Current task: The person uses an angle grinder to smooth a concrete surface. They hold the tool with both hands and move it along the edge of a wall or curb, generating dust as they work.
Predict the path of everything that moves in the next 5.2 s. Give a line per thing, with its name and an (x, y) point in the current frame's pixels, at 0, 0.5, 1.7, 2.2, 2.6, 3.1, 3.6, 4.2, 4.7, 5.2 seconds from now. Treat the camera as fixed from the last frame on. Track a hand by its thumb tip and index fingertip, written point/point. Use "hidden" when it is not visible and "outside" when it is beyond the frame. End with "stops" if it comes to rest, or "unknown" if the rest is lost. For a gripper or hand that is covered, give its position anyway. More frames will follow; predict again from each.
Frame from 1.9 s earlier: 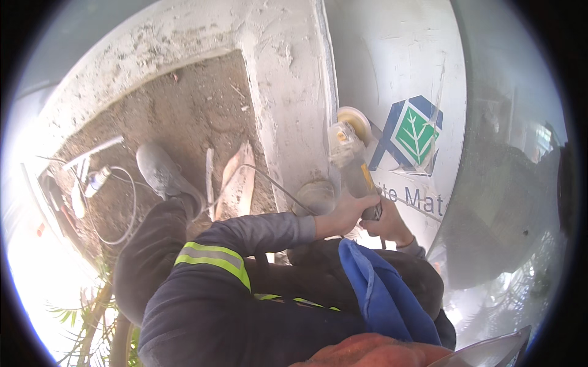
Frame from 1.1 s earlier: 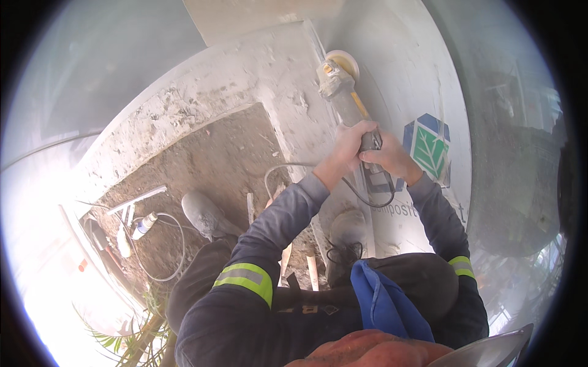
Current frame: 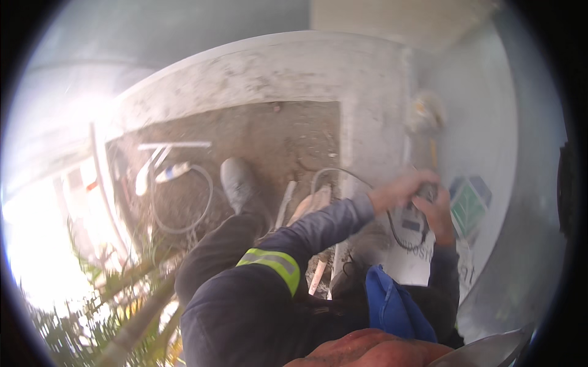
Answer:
corded angle grinder: (424, 147) (431, 168) (394, 105) (392, 105) (386, 107) (383, 120) (385, 171) (378, 133) (380, 128) (415, 137)
long bent gray strip: (286, 204) (286, 204) (286, 204) (286, 204) (286, 204) (286, 204) (286, 204) (286, 204) (286, 204) (313, 158)
left hand: (434, 176)/(438, 180) (430, 191)/(445, 192) (404, 123)/(418, 131) (392, 127)/(397, 135) (386, 128)/(389, 131) (381, 140)/(385, 145) (380, 195)/(383, 198) (371, 154)/(376, 158) (385, 181)/(380, 172) (321, 171)/(310, 170)
right hand: (417, 197)/(419, 185) (425, 217)/(420, 197) (398, 152)/(414, 136) (378, 151)/(379, 141) (373, 153)/(372, 152) (371, 166)/(370, 161) (374, 220)/(379, 209) (368, 185)/(374, 173) (392, 198)/(399, 186) (402, 204)/(407, 185)

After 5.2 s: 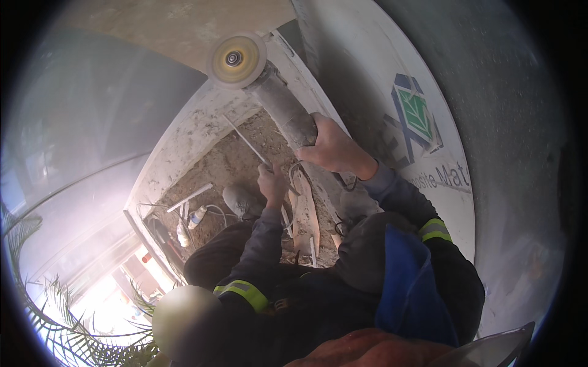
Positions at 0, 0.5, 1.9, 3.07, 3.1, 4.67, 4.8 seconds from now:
corded angle grinder: (274, 99) (283, 113) (299, 117) (304, 123) (304, 122) (286, 118) (284, 118)
large beige tile: (175, 26) (175, 26) (175, 26) (125, 64) (123, 63) (106, 49) (106, 49)
long bent gray strip: (261, 159) (244, 179) stops
left hand: (276, 164)/(271, 168) (279, 149)/(302, 142) (99, 59)/(106, 63) (64, 98)/(73, 91) (63, 97)/(73, 91) (281, 133)/(306, 128) (288, 127)/(305, 124)
right hand: (301, 151)/(307, 133) (304, 162)/(302, 152) (313, 153)/(315, 147) (319, 158)/(318, 149) (319, 158)/(318, 148) (312, 165)/(303, 149) (308, 167)/(301, 151)

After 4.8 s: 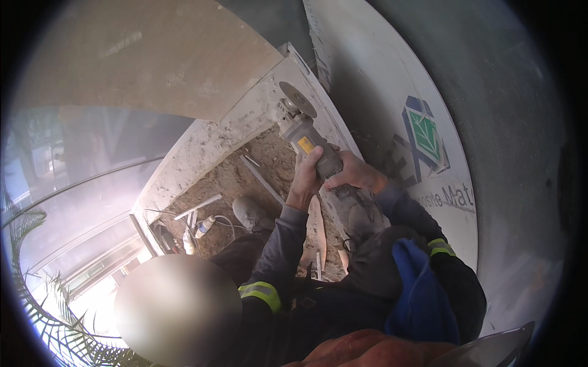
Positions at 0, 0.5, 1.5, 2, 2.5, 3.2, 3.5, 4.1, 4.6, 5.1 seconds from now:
corded angle grinder: (308, 136) (303, 125) (289, 58) (281, 54) (283, 56) (286, 59) stops
left hand: (311, 144)/(326, 142) (266, 113)/(293, 103) (303, 67)/(304, 68) (289, 63)/(291, 67) (290, 64)/(295, 68) (291, 67)/(296, 70) (291, 66)/(296, 70) (292, 67)/(297, 72) stops
right hand: (328, 184)/(321, 167) (322, 164)/(332, 148) (300, 104)/(312, 90) (290, 98)/(300, 88) (292, 99)/(302, 89) (295, 102)/(302, 92) (295, 101)/(301, 92) (295, 101)/(302, 92) stops

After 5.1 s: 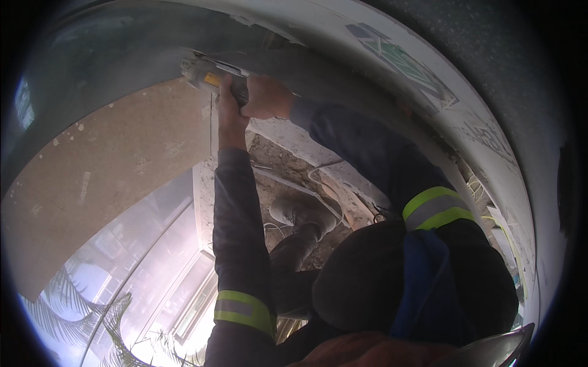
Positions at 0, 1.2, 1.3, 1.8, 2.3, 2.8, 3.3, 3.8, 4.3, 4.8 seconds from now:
corded angle grinder: (213, 77) (225, 73) (230, 77) (241, 69) (237, 58) (231, 50) (226, 51) (232, 51) (233, 47) (227, 48)
left hand: (226, 76)/(236, 75) (242, 73)/(247, 73) (246, 76)/(251, 76) (262, 69)/(264, 79) (252, 60)/(261, 66) (243, 51)/(254, 53) (237, 48)/(247, 51) (245, 46)/(257, 52) (246, 43)/(257, 51) (239, 39)/(250, 47)
right hand: (249, 111)/(253, 96) (253, 111)/(260, 86) (256, 115)/(265, 88) (271, 108)/(274, 91) (275, 86)/(277, 73) (270, 67)/(276, 57) (259, 63)/(270, 56) (269, 65)/(277, 57) (270, 60)/(276, 47) (254, 57)/(267, 50)

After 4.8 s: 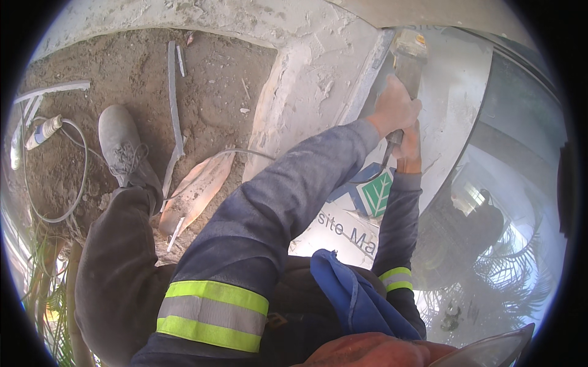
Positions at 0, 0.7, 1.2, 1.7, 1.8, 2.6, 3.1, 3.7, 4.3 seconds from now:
corded angle grinder: (406, 76) (405, 78) (405, 75) (403, 80) (402, 77) (400, 82) (395, 86) (397, 76) (398, 75)
left hand: (415, 103)/(393, 89) (413, 106)/(392, 91) (413, 103)/(390, 88) (412, 110)/(389, 94) (412, 106)/(389, 91) (410, 111)/(385, 96) (405, 114)/(380, 94) (411, 105)/(384, 86) (410, 105)/(384, 85)
right hand: (401, 113)/(391, 109) (396, 118)/(391, 104) (400, 113)/(389, 110) (394, 122)/(389, 110) (395, 116)/(388, 109) (392, 121)/(383, 118) (385, 124)/(376, 121) (390, 115)/(381, 115) (389, 114)/(380, 115)

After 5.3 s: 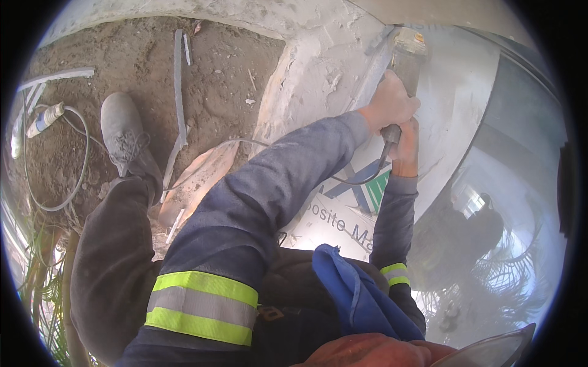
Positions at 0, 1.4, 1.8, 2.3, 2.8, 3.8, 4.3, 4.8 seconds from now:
corded angle grinder: (404, 72) (401, 86) (396, 80) (393, 100) (395, 89) (403, 140) (404, 161) (415, 148)
left hand: (414, 104)/(389, 84) (411, 115)/(387, 97) (409, 112)/(384, 92) (401, 128)/(379, 106) (403, 119)/(379, 98) (388, 134)/(370, 121) (356, 33)/(346, 24) (219, 115)/(206, 111)
right hand: (398, 113)/(388, 114) (392, 125)/(384, 120) (388, 124)/(381, 118) (382, 140)/(376, 136) (385, 130)/(378, 127) (376, 179)/(372, 165) (368, 211)/(372, 191) (374, 201)/(376, 181)

